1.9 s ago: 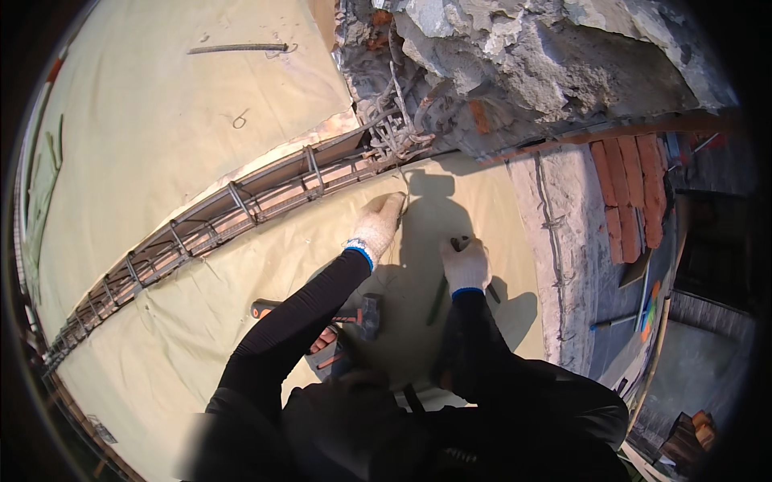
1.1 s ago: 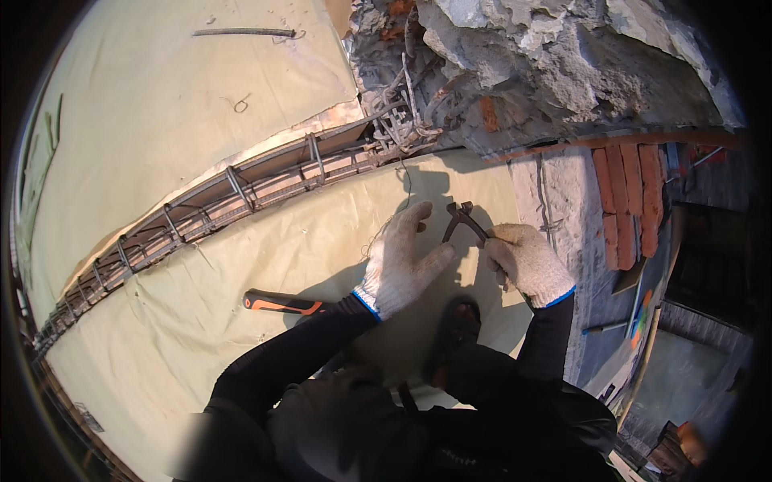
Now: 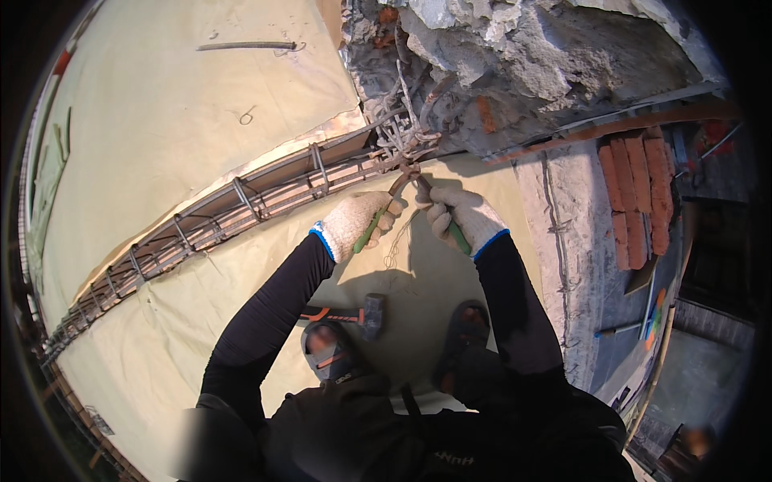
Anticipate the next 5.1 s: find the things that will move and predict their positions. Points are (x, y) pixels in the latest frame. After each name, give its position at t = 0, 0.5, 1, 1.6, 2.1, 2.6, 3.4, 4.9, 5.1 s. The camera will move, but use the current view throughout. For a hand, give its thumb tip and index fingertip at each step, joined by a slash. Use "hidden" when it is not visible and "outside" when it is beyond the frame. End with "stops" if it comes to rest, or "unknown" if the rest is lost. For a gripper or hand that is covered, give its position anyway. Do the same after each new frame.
green-handled pincers: (410, 200) (406, 198) (414, 203) (421, 203) (421, 209) (413, 207) (413, 203) (427, 211) (425, 214)
twisted thin tie wire: (397, 237) (397, 237) hidden hidden hidden hidden hidden (433, 179) (449, 197)
left hand: (387, 197)/(400, 214) (376, 205)/(390, 219) (398, 201)/(410, 215) (405, 206)/(412, 216) (409, 202)/(423, 215) (445, 252)/(406, 240) (427, 238)/(432, 249) (382, 164)/(363, 124) (387, 158)/(370, 119)
right hand: (436, 191)/(425, 198) (431, 186)/(422, 190) (429, 183)/(421, 186) (439, 185)/(427, 186) (429, 190)/(421, 198) (417, 194)/(409, 201) (397, 179)/(397, 195) (415, 181)/(400, 182) (413, 184)/(398, 186)

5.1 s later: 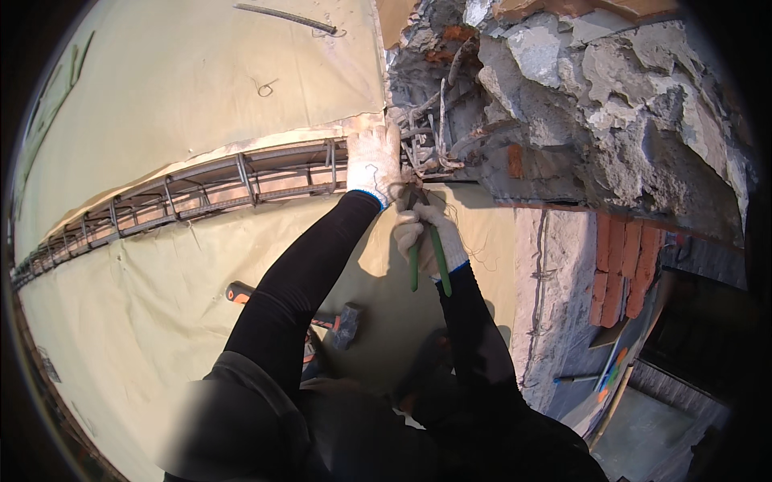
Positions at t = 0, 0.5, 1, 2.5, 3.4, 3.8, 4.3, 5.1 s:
twisted thin tie wire: (464, 231) (463, 213) (454, 217) (381, 226) (363, 218) (383, 227) stops
right hand: (418, 203)/(404, 202) (410, 211)/(403, 212) (407, 224)/(408, 221) (416, 231)/(406, 240) (435, 241)/(410, 220) (411, 250)/(400, 243) (407, 261)/(392, 240) (425, 269)/(402, 236)

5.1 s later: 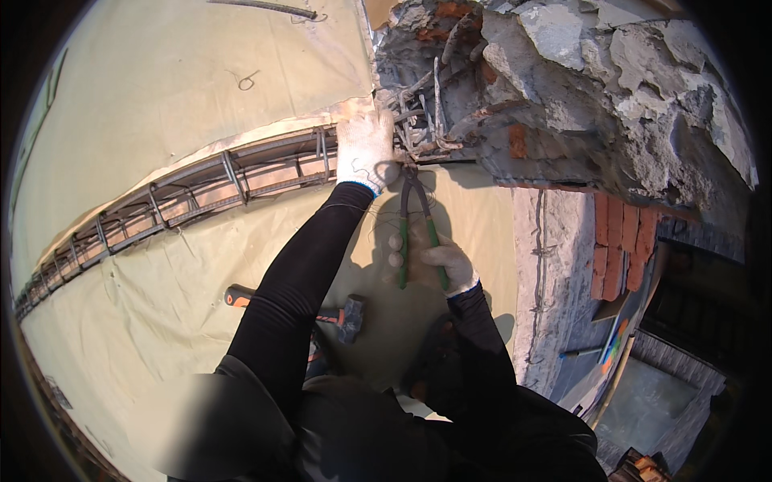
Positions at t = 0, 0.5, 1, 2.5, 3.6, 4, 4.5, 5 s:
twisted thin tie wire: (382, 212) (380, 221) (380, 240) (374, 219) (380, 204) (380, 214) (371, 202) (381, 207)
left hand: (395, 149)/(383, 106) (394, 212)/(399, 183) (440, 393)/(441, 387) (435, 214)/(441, 222) (438, 215)/(443, 228) (440, 217)/(434, 223) (432, 212)/(436, 222) (434, 221)/(436, 226)
right hand: (428, 255)/(402, 223) (442, 230)/(413, 216) (416, 236)/(400, 227) (408, 247)/(411, 242) (434, 246)/(407, 246) (408, 251)/(408, 253) (434, 226)/(403, 243) (435, 248)/(404, 247)

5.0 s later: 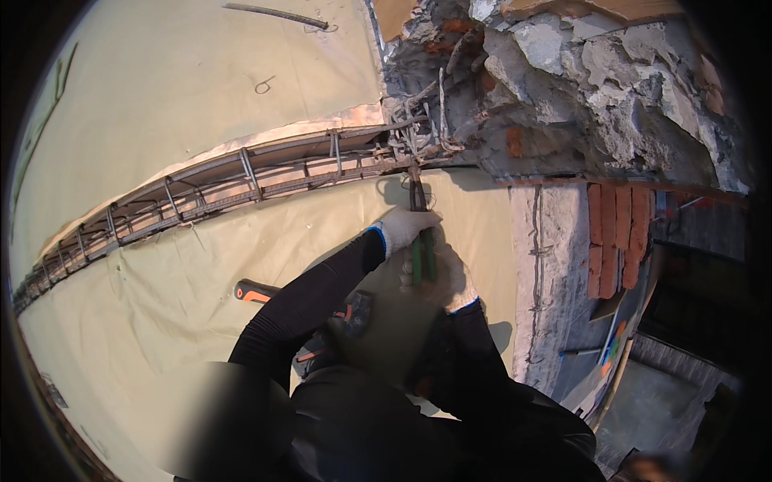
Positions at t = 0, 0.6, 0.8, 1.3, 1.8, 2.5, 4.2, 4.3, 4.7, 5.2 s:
green-handled pincers: (421, 227) (419, 225) (432, 242) (411, 244) (482, 276) (504, 264) (544, 281) stops
twisted thin tie wire: (386, 207) (397, 203) (447, 207) (394, 199) (471, 242) (461, 229) (481, 241) (483, 244) (475, 264) (461, 280)
left hand: (436, 221)/(437, 227) (436, 212)/(437, 220) (450, 230)/(449, 239) (408, 236)/(406, 243) (447, 270)/(436, 265) (418, 219)/(417, 220) (451, 267)/(449, 265) (455, 280)/(451, 273) (450, 280)/(446, 257) (447, 314)/(453, 323)
right hand: (438, 244)/(408, 244) (419, 247)/(410, 241) (426, 253)/(403, 251) (423, 260)/(420, 263) (505, 304)/(509, 271) (461, 293)/(478, 278) (507, 242)/(498, 233) (518, 227)/(506, 225) (485, 257)/(476, 260) (468, 259)/(452, 248)

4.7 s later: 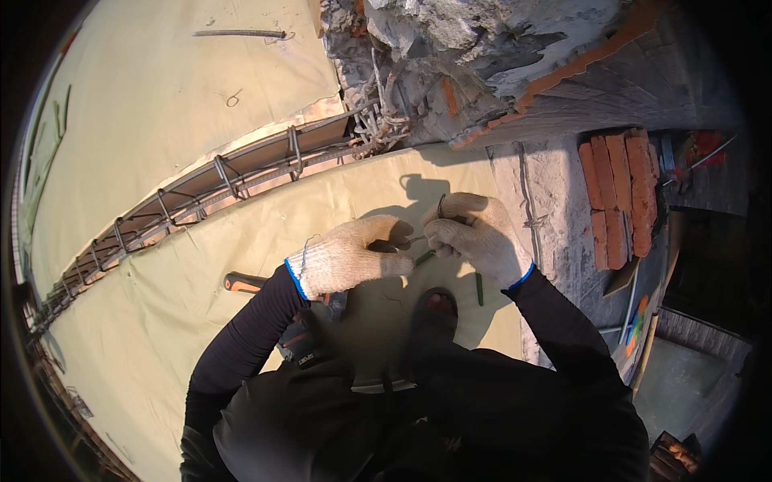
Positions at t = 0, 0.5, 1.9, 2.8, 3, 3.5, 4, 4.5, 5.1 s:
twisted thin tie wire: (422, 234) (407, 251) (430, 223) (433, 211) (437, 210) (425, 213) (420, 235) (414, 246) (412, 248)
left hand: (403, 255)/(406, 233) (394, 288)/(408, 299) (346, 283)/(358, 241) (419, 242)/(415, 199) (420, 224)/(420, 213) (399, 218)/(406, 216) (395, 238)/(402, 242) (399, 251)/(394, 250) (384, 254)/(395, 249)
right hand: (430, 224)/(426, 230) (410, 228)/(394, 220) (507, 178)/(501, 172) (479, 202)/(477, 195) (461, 217)/(471, 201) (452, 223)/(451, 210) (450, 249)/(433, 217) (443, 254)/(426, 233) (433, 239)/(427, 221)

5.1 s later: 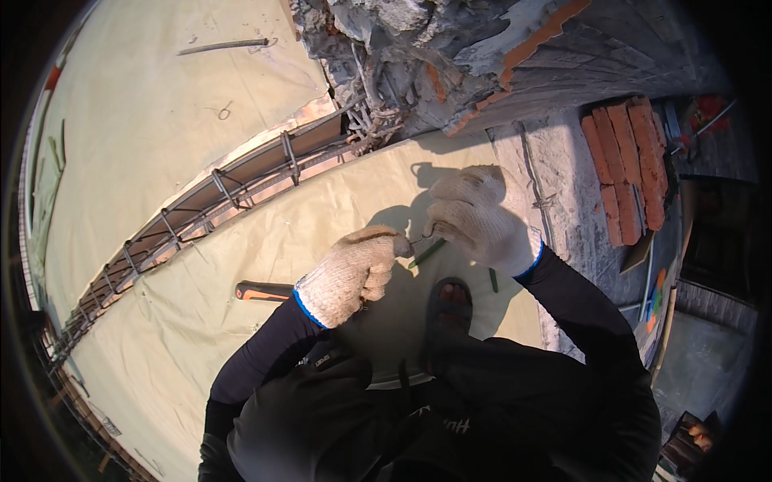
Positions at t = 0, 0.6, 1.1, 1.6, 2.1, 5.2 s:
club hammer with orange and black handle: (293, 293) (293, 293) (293, 293) (305, 300) (280, 333) hidden
twisted thin tie wire: (417, 241) (344, 226) (400, 240) (422, 226) (417, 235) (251, 26)
left hand: (389, 250)/(401, 244) (376, 233)/(375, 227) (391, 237)/(400, 245) (314, 307)/(311, 280) (298, 330)/(280, 323) unknown
right hand: (438, 230)/(430, 212) (452, 215)/(447, 220) (416, 248)/(407, 241) (418, 202)/(412, 212) (390, 207)/(385, 224) unknown

